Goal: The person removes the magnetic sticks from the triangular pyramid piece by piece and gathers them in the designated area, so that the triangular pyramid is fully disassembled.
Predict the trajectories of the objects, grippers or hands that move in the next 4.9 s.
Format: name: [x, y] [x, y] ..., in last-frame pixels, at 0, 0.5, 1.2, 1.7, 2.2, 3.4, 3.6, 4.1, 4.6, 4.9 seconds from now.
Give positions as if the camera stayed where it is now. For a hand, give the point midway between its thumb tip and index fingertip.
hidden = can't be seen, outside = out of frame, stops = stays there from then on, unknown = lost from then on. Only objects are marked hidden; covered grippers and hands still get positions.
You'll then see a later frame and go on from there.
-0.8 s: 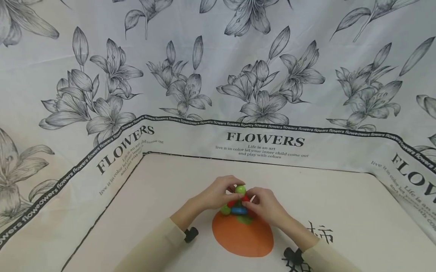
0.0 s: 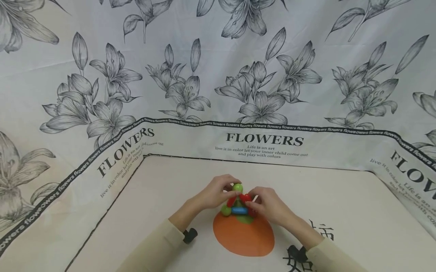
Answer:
green magnetic ball: [238, 188] [231, 185] [219, 186] [215, 194] [211, 202] [209, 210] stops
green magnetic ball: [226, 211] [226, 211] [226, 211] [229, 219] [231, 223] stops
red magnetic stick: hidden hidden [227, 189] [225, 195] [222, 200] [220, 204] stops
red magnetic stick: [231, 202] [228, 199] [221, 199] [222, 206] [221, 212] [221, 217] stops
red magnetic stick: [247, 198] [253, 200] [260, 204] [264, 204] [267, 209] [266, 211] [271, 213] stops
yellow-green magnetic stick: hidden [231, 200] [231, 200] [231, 206] [232, 209] [232, 213] stops
left hand: [248, 190] [241, 185] [228, 186] [225, 195] [219, 204] [218, 211] stops
right hand: [252, 202] [257, 203] [265, 206] [269, 207] [273, 210] [272, 212] [268, 207] [243, 199] [226, 203] [225, 206]

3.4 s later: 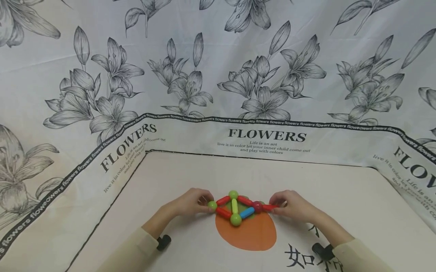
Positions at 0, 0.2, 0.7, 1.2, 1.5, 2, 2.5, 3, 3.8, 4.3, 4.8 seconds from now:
right hand: [274, 208] [270, 203] [245, 195] [229, 199] [227, 202] [228, 202] [228, 202] [229, 201] [230, 210] [229, 215] [228, 216]

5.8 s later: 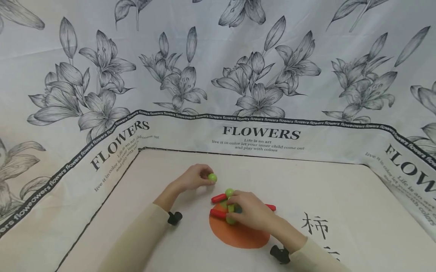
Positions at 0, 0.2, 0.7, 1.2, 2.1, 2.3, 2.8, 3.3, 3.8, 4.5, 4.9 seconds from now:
green magnetic ball: [213, 178] [220, 173] [229, 169] stops
red magnetic stick: [219, 199] [219, 199] [219, 199] [219, 199] [219, 199] [219, 199] [220, 198] [220, 198] [220, 197] [217, 197] [204, 191]
left hand: [222, 179] [228, 174] [237, 169] [238, 169] [222, 186] [222, 192] [224, 198] [225, 200] [225, 199] [222, 199] [210, 192]
right hand: [233, 211] [236, 210] [237, 196] [235, 192] stops

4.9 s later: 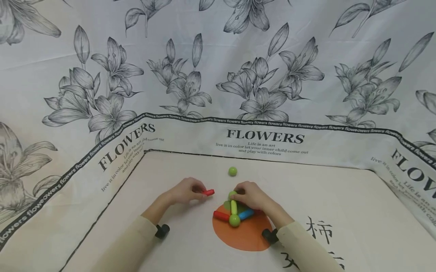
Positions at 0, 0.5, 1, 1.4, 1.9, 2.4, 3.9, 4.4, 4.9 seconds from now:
red magnetic stick: [208, 193] [174, 175] [167, 173] stops
red magnetic stick: [221, 216] [221, 216] [221, 216] [221, 216] [221, 216] [221, 216] [222, 215] [219, 211] [193, 199]
left hand: [213, 194] [181, 177] [174, 175] [174, 176] [177, 174] [210, 195] [228, 217] [225, 213] [200, 202]
right hand: [238, 195] [238, 195] [238, 195] [238, 194] [242, 195] [244, 203] [238, 220] stops

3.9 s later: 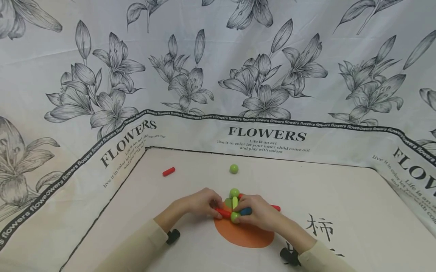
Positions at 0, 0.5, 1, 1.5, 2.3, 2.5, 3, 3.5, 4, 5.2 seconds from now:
green magnetic ball: [235, 218] [235, 218] [235, 218] [235, 218] [235, 218] [235, 218] [236, 218] [236, 218] [234, 214] [228, 208]
red magnetic stick: [223, 212] [221, 208] [195, 196] [171, 188] [160, 183] stops
left hand: [229, 214] [227, 210] [202, 199] [178, 190] [167, 185] [167, 185] [166, 182] [197, 187] [233, 210] [235, 211]
right hand: [239, 217] [240, 217] [239, 217] [239, 217] [239, 217] [240, 217] [247, 214] stops

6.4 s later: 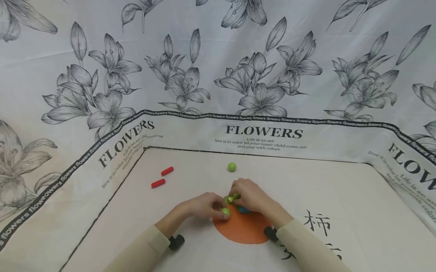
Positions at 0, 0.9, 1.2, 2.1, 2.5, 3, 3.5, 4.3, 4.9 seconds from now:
green magnetic ball: [225, 213] [213, 192] [217, 180] [221, 167] stops
yellow-green magnetic stick: [232, 198] [233, 199] [234, 197] [234, 197] [234, 197] [234, 197] [236, 195] [224, 193] [185, 172]
left hand: [234, 214] [222, 193] [226, 180] [229, 167] [221, 170] [233, 192] [243, 198] [231, 194] [192, 173]
right hand: [237, 201] [239, 201] [243, 198] [248, 187] stops

